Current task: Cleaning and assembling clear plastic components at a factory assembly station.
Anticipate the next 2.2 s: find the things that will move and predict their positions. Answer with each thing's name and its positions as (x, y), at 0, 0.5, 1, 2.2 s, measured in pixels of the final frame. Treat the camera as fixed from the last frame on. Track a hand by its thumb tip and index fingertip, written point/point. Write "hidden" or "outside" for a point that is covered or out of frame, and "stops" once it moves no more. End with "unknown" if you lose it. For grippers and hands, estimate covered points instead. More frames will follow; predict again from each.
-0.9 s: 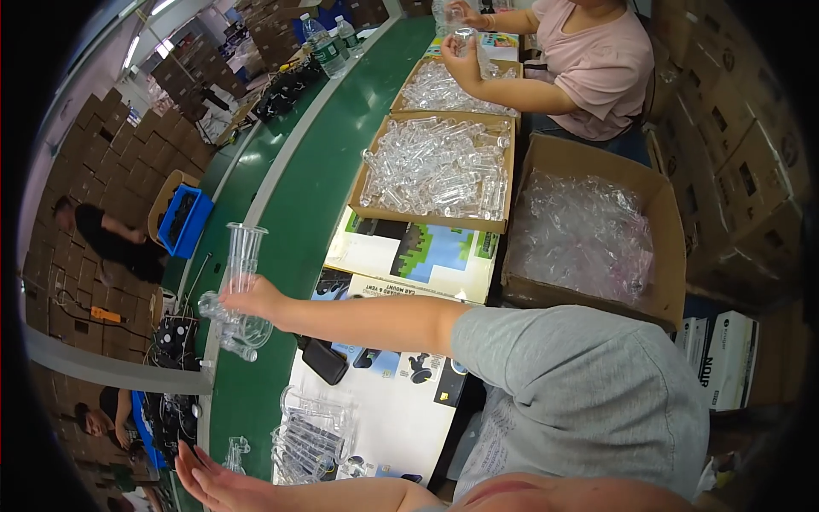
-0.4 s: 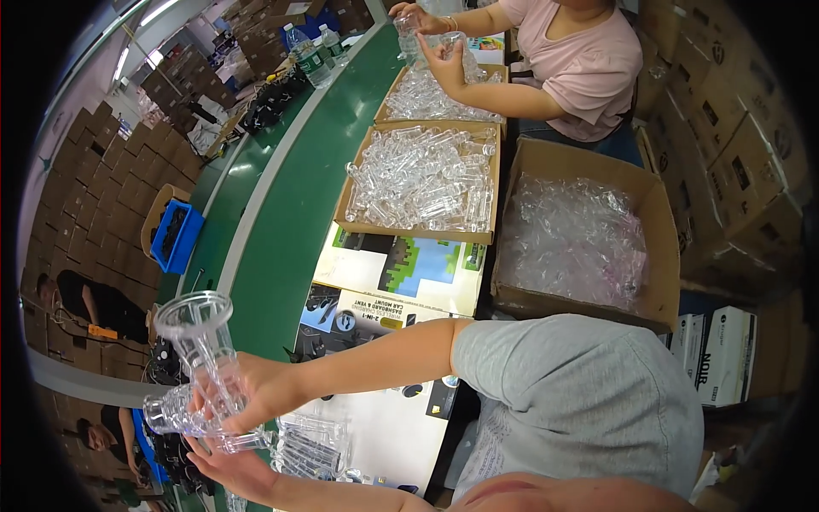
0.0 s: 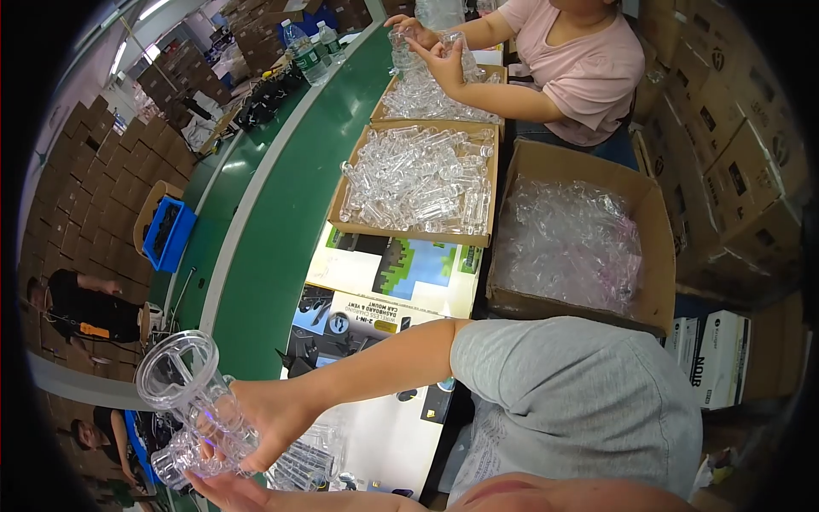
clear plastic tube assembly with flared end: (205, 412) (220, 400) (227, 428) (230, 425)
left hand: (193, 474)/(176, 464) (218, 500)/(198, 493) (215, 492)/(189, 491) outside
right hand: (259, 472)/(222, 456) (245, 453)/(212, 435) (279, 490)/(237, 475) (283, 492)/(237, 472)

